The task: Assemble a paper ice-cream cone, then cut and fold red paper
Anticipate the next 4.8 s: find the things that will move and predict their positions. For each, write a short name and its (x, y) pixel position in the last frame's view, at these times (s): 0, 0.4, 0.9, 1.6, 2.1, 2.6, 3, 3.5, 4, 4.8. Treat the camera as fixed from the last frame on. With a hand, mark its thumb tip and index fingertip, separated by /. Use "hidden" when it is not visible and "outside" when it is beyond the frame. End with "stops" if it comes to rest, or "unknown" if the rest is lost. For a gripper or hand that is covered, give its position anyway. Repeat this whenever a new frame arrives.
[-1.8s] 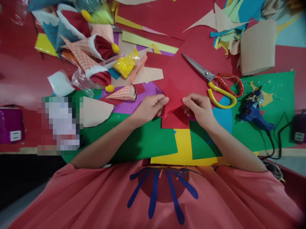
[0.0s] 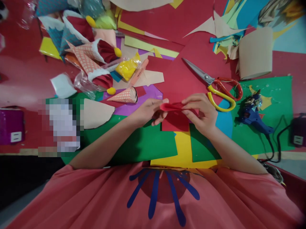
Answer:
left hand: (172, 101)/(163, 115) (175, 105)/(166, 109) (172, 102)/(162, 108) (168, 100)/(166, 98) (169, 98)/(166, 97) (159, 84)/(160, 91) (172, 98)/(161, 104) (174, 101)/(163, 109) (176, 107)/(161, 113) (177, 108)/(165, 113)
right hand: (183, 110)/(181, 110) (180, 106)/(183, 108) (179, 103)/(182, 110) (178, 104)/(180, 112) (177, 105)/(180, 113) (179, 103)/(182, 112) (180, 102)/(182, 111) (181, 102)/(183, 112) (179, 105)/(180, 111) (176, 107)/(179, 114)

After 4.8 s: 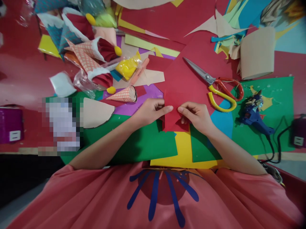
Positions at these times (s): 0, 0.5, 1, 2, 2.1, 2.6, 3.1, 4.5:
small red folding paper: (172, 109) (170, 109) (170, 109) (168, 112) (168, 112) (168, 114) (167, 116) (177, 101)
left hand: (177, 108)/(165, 113) (175, 104)/(171, 107) (174, 104)/(161, 110) (162, 100)/(154, 108) (163, 101)/(157, 107) (162, 99)/(153, 108) (162, 92)/(157, 103) (173, 103)/(160, 111)
right hand: (177, 107)/(180, 114) (176, 108)/(180, 116) (177, 107)/(179, 116) (174, 111)/(179, 119) (174, 111)/(179, 119) (173, 112)/(177, 119) (173, 112)/(177, 119) (185, 99)/(187, 109)

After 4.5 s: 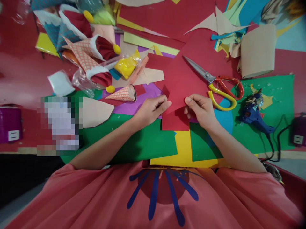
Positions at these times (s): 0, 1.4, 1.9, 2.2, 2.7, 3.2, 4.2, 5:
small red folding paper: (176, 100) (177, 101) (176, 102) (177, 101) (179, 99) (178, 99) (180, 97) (174, 93)
left hand: (172, 102)/(160, 110) (170, 107)/(175, 98) (169, 109)/(177, 85) (170, 114)/(179, 84) (171, 121)/(180, 81) (173, 120)/(181, 83) (171, 103)/(168, 94) (162, 94)/(157, 85)
right hand: (185, 97)/(187, 108) (185, 97)/(187, 107) (184, 99)/(185, 108) (185, 98)/(187, 107) (186, 95)/(188, 104) (185, 99)/(187, 104) (187, 99)/(189, 105) (189, 95)/(187, 85)

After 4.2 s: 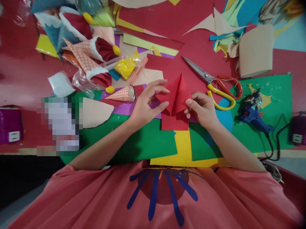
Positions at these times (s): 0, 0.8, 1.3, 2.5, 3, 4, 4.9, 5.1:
small red folding paper: (179, 97) (173, 93) (177, 95) (172, 97) (175, 109) (177, 106) (175, 104) (175, 102)
left hand: (170, 103)/(168, 94) (161, 94)/(156, 85) (160, 100)/(166, 92) (162, 89)/(154, 84) (180, 110)/(170, 112) (173, 98)/(168, 111) (174, 101)/(169, 111) (168, 99)/(170, 103)
right hand: (186, 99)/(189, 105) (188, 95)/(186, 85) (188, 100)/(186, 95) (178, 107)/(183, 87) (176, 111)/(174, 108) (173, 111)/(178, 113) (183, 104)/(178, 101) (176, 109)/(180, 97)

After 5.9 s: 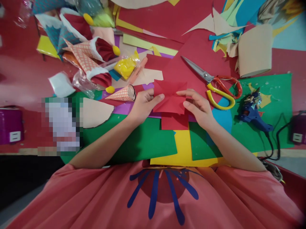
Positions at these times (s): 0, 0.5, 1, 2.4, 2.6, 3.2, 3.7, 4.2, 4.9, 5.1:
small red folding paper: (170, 97) (174, 100) (173, 102) (175, 105) stops
left hand: (167, 94)/(165, 95) (171, 99)/(170, 94) (169, 97)/(168, 91) (168, 103)/(170, 102) (169, 102)/(170, 103) (173, 104)/(171, 93) (169, 102)/(168, 97) stops
right hand: (182, 103)/(176, 94) (173, 115)/(175, 104) (176, 114)/(177, 107) (178, 104)/(184, 93) (178, 102)/(179, 97) (182, 100)/(185, 98) (181, 101)/(185, 96) (180, 100)/(186, 95) (180, 100)/(186, 95) (180, 101)/(184, 97)

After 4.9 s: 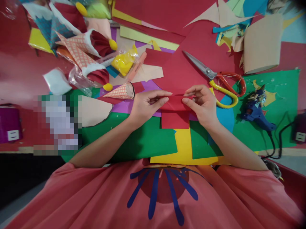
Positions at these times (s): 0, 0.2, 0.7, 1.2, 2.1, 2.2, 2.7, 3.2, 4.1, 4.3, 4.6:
small red folding paper: (175, 103) (175, 103) (175, 110) (175, 111) (177, 103) (176, 104) (174, 107) (175, 112) stops
left hand: (169, 98)/(170, 94) (169, 99)/(171, 95) (174, 106)/(174, 98) (171, 103)/(173, 102) (177, 103)/(166, 107) (176, 102)/(165, 107) (178, 103)/(160, 108) (176, 107)/(162, 112) (175, 104)/(161, 113) (175, 104)/(160, 113) (174, 102)/(162, 112)
right hand: (181, 99)/(187, 93) (181, 99)/(185, 95) (177, 106)/(178, 109) (177, 106)/(177, 108) (179, 103)/(185, 107) (179, 103)/(185, 108) (174, 112)/(182, 111) (179, 102)/(183, 108) stops

